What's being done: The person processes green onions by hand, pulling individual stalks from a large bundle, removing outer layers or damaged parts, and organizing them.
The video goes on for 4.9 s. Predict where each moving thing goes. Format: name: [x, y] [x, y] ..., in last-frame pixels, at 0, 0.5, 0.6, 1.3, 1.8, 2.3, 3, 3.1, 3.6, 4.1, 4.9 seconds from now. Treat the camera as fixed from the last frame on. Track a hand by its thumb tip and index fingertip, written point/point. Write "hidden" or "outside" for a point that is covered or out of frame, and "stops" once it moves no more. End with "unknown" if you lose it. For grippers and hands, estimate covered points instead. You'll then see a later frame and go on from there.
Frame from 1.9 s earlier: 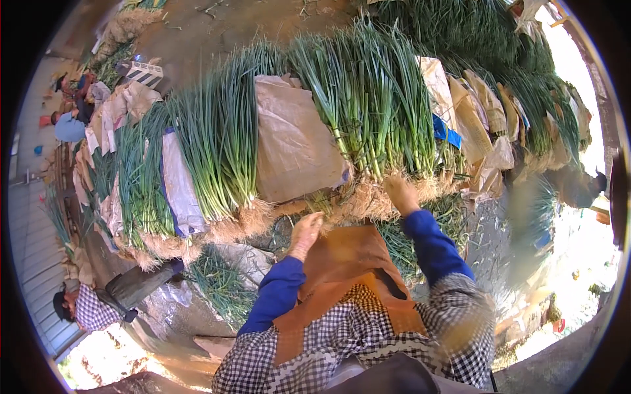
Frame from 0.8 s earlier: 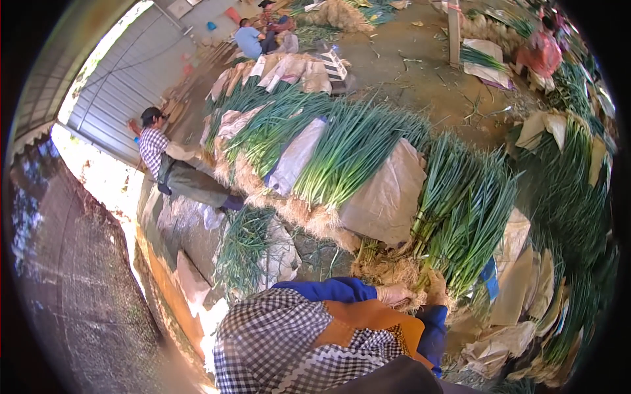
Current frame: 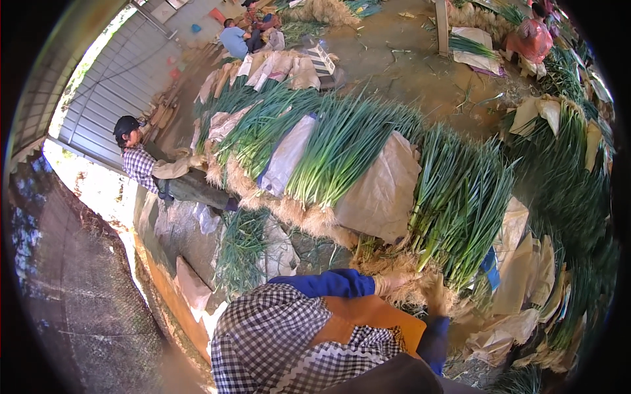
small bunch of green onions: [441, 234] [430, 223] [422, 230] [419, 236] [411, 226] [392, 192] [400, 210] [409, 217] [413, 231] [414, 228] [407, 225]
green onion outer leaf: hidden hidden hidden hidden [445, 273] [421, 316] hidden hidden hidden hidden hidden
left hand: [417, 278]/[421, 280] [398, 273]/[401, 280] [389, 268]/[391, 274] [388, 278]/[389, 282] [370, 251]/[373, 256] [373, 228]/[372, 234] [377, 249]/[378, 253] [388, 260]/[390, 263] [401, 292]/[403, 292] [397, 287]/[397, 282] [389, 277]/[391, 272]
right hand: [434, 283]/[432, 277] [408, 259]/[409, 255] [404, 282]/[403, 279] [402, 266]/[403, 265] [449, 311]/[436, 316] [429, 317]/[431, 317] [437, 282]/[434, 284] [434, 281]/[431, 280] [419, 269]/[424, 272] [420, 262]/[425, 254] [421, 256]/[424, 259]

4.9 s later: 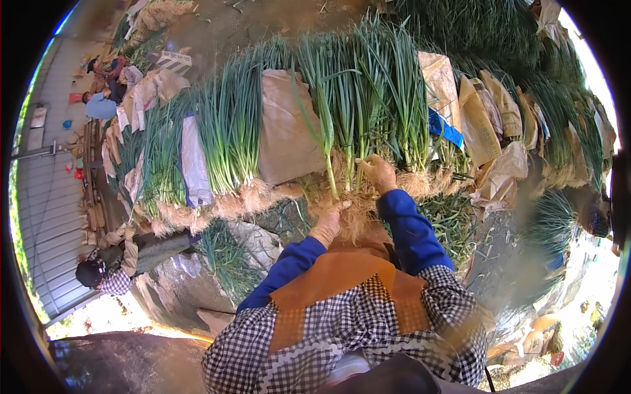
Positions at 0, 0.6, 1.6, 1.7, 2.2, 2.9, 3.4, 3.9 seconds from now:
small bunch of green onions: [327, 146] [327, 148] [333, 139] [335, 139] [335, 140] [350, 146] [339, 137] [327, 136]
green onion outer leaf: hidden hidden hidden hidden hidden [381, 152] [408, 196] hidden
left hand: [347, 203]/[345, 196] [337, 204]/[342, 202] [341, 200]/[343, 196] [341, 201]/[342, 196] [341, 206]/[348, 204] [354, 203]/[367, 203] [333, 193]/[341, 193] [321, 195]/[331, 194]
right hand: [361, 163]/[367, 164] [349, 175]/[351, 179] [347, 172]/[347, 175] [372, 171]/[372, 176] [345, 164]/[340, 166] [376, 225]/[373, 218] [412, 215]/[417, 211] [345, 179]/[335, 182]

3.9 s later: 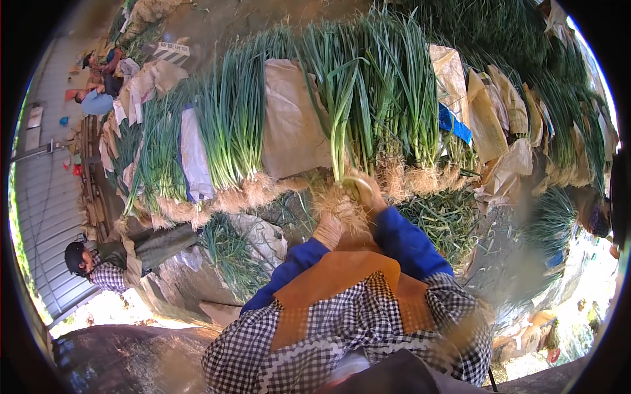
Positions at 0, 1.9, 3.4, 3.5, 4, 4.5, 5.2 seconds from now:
small bunch of green onions: [338, 128] [341, 141] [316, 124] [320, 126] [341, 132] [348, 125] [330, 131]
left hand: [330, 190]/[341, 189] [345, 209]/[350, 207] [308, 189]/[316, 181] [319, 192]/[326, 183] [346, 198]/[354, 194] [345, 197]/[356, 193] [332, 194]/[340, 191]
right hand: [357, 174]/[346, 177] [352, 169]/[355, 170] [355, 154]/[364, 155] [361, 155]/[364, 160] [359, 188]/[367, 192] [366, 153]/[359, 151] [383, 214]/[388, 227]

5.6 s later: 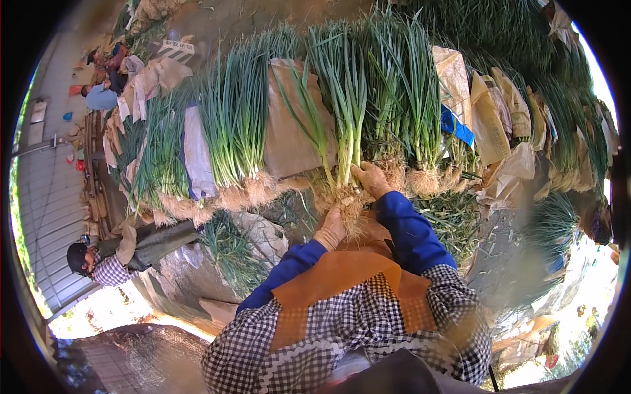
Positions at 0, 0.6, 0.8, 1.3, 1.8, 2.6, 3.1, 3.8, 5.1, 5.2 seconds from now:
small bunch of green onions: [344, 133] [342, 138] [341, 133] [348, 136] [343, 136] [338, 137] [345, 138] [330, 132] [343, 131] [346, 131]
left hand: [346, 198]/[355, 194] [344, 198]/[351, 195] [342, 198]/[351, 196] [353, 201]/[360, 198] [348, 201]/[355, 198] [340, 197]/[351, 197] [348, 202]/[354, 200] [325, 187]/[341, 182] [355, 204]/[354, 191] [355, 203]/[356, 193]
right hand: [350, 171]/[356, 171] [367, 171]/[372, 176] [353, 167]/[353, 170] [365, 184]/[367, 184] [352, 170]/[358, 169] [354, 166]/[354, 170] [367, 177]/[369, 179] [386, 250]/[392, 248] [358, 177]/[357, 172] [360, 178]/[359, 177]

